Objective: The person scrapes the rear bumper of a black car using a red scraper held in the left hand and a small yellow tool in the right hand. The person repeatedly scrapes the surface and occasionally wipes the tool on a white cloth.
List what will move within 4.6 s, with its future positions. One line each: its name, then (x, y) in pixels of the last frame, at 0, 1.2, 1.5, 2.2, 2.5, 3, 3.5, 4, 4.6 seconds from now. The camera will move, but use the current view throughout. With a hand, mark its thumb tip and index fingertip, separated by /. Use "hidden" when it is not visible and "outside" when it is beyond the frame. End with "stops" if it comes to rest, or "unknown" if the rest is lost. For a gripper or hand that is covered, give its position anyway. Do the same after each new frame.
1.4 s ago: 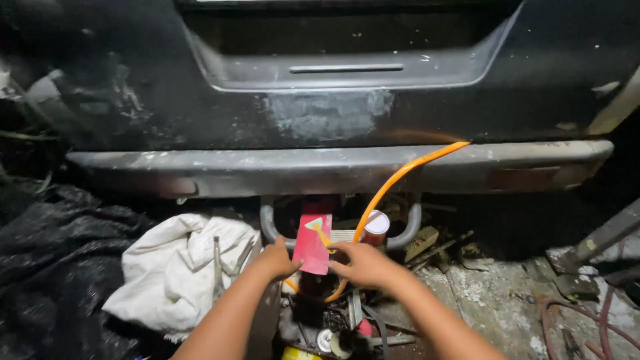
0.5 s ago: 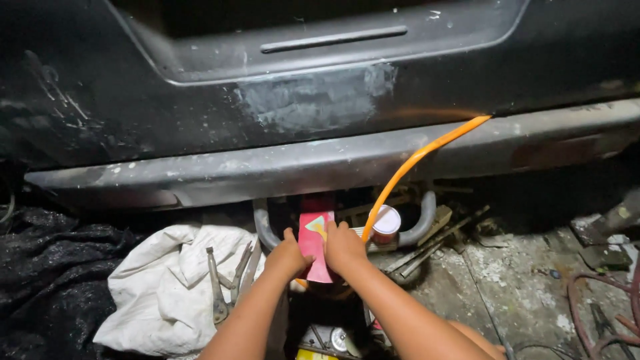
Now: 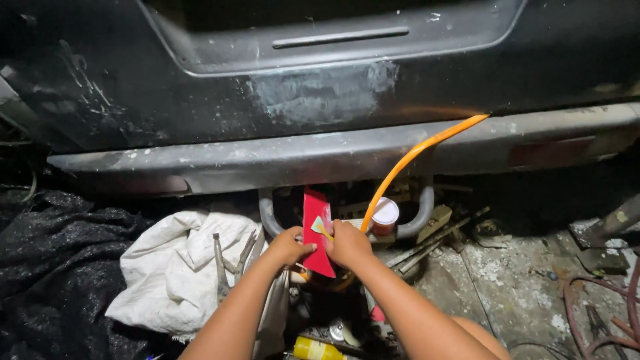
red rectangular plastic scraper sheet: (317, 232) (302, 235) (325, 244) (343, 272) (361, 295) (321, 255) (364, 268) (346, 247) (365, 284)
small yellow putty knife: (322, 229) (369, 264) (367, 264) (376, 250) (426, 222) (380, 242) (381, 251) (382, 261) (409, 233)
left hand: (319, 249)/(312, 241) (314, 235)/(313, 242) (343, 243)/(341, 259) (351, 283)/(348, 283) (360, 309)/(354, 307) (332, 250)/(326, 248) (375, 270)/(367, 267) (360, 248)/(355, 256) (365, 297)/(365, 294)
right hand: (324, 239)/(336, 236) (377, 276)/(369, 278) (371, 268)/(371, 288) (377, 255)/(380, 277) (421, 236)/(421, 250) (389, 257)/(377, 254) (388, 280)/(388, 278) (390, 259)/(389, 286) (417, 234)/(410, 262)

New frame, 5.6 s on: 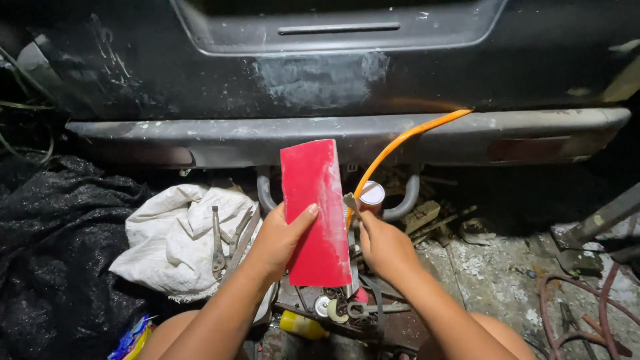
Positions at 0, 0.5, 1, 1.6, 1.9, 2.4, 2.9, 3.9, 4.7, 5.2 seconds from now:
red rectangular plastic scraper sheet: (316, 213) (313, 235) (301, 226) (324, 235) (310, 228) (331, 239) (337, 250) (324, 263) (316, 238) (326, 253)
small yellow putty knife: (354, 206) (352, 211) (366, 203) (366, 216) (383, 201) (354, 221) (358, 220) (350, 230) (394, 188) (362, 201)
left hand: (321, 203)/(320, 209) (319, 229)/(321, 222) (304, 218)/(302, 217) (328, 222)/(328, 228) (313, 212)/(315, 219) (337, 242)/(337, 231) (342, 256)/(342, 240) (328, 273)/(328, 259) (323, 240)/(318, 230) (337, 250)/(334, 236)
right hand: (360, 227)/(363, 232) (359, 228)/(361, 217) (374, 220)/(370, 240) (376, 226)/(381, 244) (391, 210)/(390, 236) (358, 227)/(348, 243) (363, 226)/(353, 239) (358, 235)/(348, 249) (399, 193)/(389, 215) (372, 211)/(364, 222)

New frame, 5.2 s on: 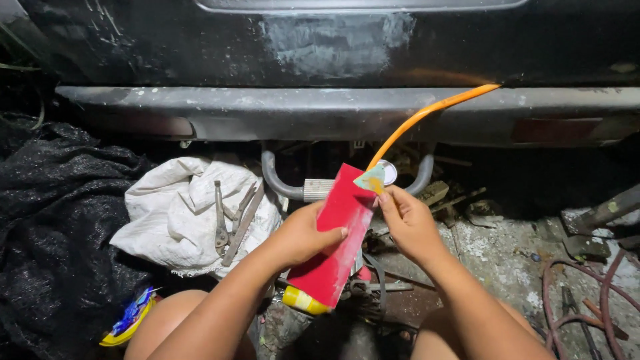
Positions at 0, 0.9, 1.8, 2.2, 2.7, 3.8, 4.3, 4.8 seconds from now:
red rectangular plastic scraper sheet: (333, 237) (340, 249) (336, 251) (333, 254) (343, 232) (328, 213) (336, 208) (333, 198)
small yellow putty knife: (374, 183) (375, 187) (371, 186) (361, 198) (393, 174) (384, 197) (378, 198) (380, 190)
left hand: (346, 234)/(342, 218) (351, 249)/(351, 222) (349, 250)/(348, 224) (347, 250)/(345, 229) (337, 252)/(338, 233) (337, 209)/(331, 203) (345, 203)/(337, 202) (340, 196)/(330, 196)
right hand: (384, 195)/(375, 206) (385, 197)/(377, 208) (376, 198)/(371, 209) (368, 208)/(367, 217) (402, 188)/(392, 196) (398, 215)/(388, 222) (389, 216)/(380, 219) (391, 209)/(376, 214)

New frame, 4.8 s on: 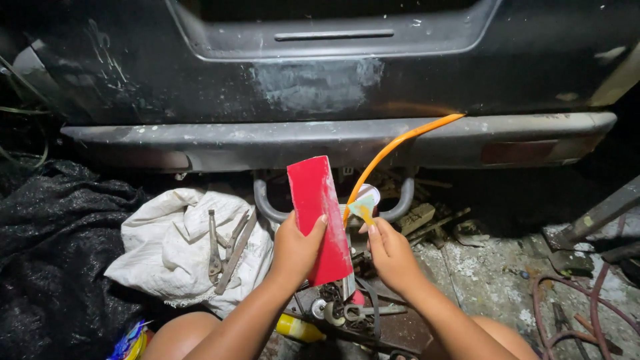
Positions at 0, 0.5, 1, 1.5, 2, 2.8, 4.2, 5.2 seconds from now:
red rectangular plastic scraper sheet: (320, 220) (326, 220) (333, 224) (320, 218) (316, 220) (335, 227) (334, 224) (330, 225)
left hand: (326, 217)/(318, 218) (330, 218)/(325, 215) (338, 224)/(333, 218) (322, 216)/(316, 209) (316, 211)/(315, 210) (331, 214)/(335, 205) (336, 220)/(334, 211) (334, 224)/(334, 217)
right hand: (375, 228)/(362, 233) (363, 233)/(356, 242) (363, 234)/(357, 244) (375, 230)/(366, 239) (376, 233)/(364, 236) (352, 238)/(358, 199) (352, 246)/(359, 212) (362, 239)/(354, 226)

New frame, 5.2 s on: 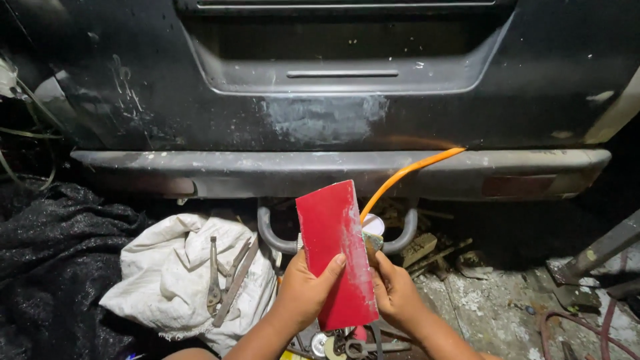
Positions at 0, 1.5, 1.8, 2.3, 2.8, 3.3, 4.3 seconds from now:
red rectangular plastic scraper sheet: (337, 257) (336, 260) (339, 262) (341, 264) (317, 246) (320, 243) (325, 255)
small yellow putty knife: (373, 247) (367, 247) (368, 249) (368, 252) (358, 252) (359, 253) (411, 225)
left hand: (342, 257)/(341, 249) (342, 262)/(343, 251) (344, 263)/(344, 255) (344, 266)/(346, 261) (321, 246)/(318, 237) (324, 246)/(321, 238) (330, 249)/(327, 247)
right hand: (368, 272)/(360, 258) (371, 277)/(356, 254) (379, 283)/(361, 252) (383, 284)/(360, 251) (372, 270)/(359, 269) (367, 259)/(367, 286) (418, 238)/(406, 256)

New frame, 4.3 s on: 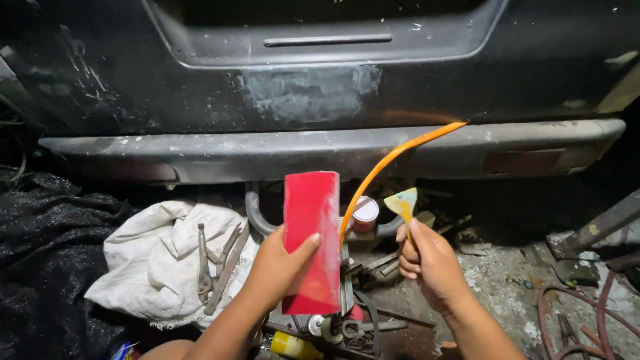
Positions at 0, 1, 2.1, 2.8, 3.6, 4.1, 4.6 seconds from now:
red rectangular plastic scraper sheet: (312, 243) (290, 233) (332, 245) (336, 256) (325, 231) (307, 241) (302, 231)
small yellow putty knife: (405, 208) (383, 212) (361, 233) (369, 230) (398, 212) (402, 209) (376, 232)
left hand: (317, 237)/(315, 235) (287, 221)/(285, 221) (336, 244)/(334, 253) (340, 260)/(349, 257) (286, 267)/(322, 221) (285, 261)/(322, 228) (309, 244)/(334, 237)
right hand: (412, 222)/(399, 241) (389, 233)/(381, 244) (367, 240)/(366, 262) (375, 238)/(372, 261) (396, 229)/(384, 236) (402, 227)/(389, 228) (362, 248)/(363, 251)

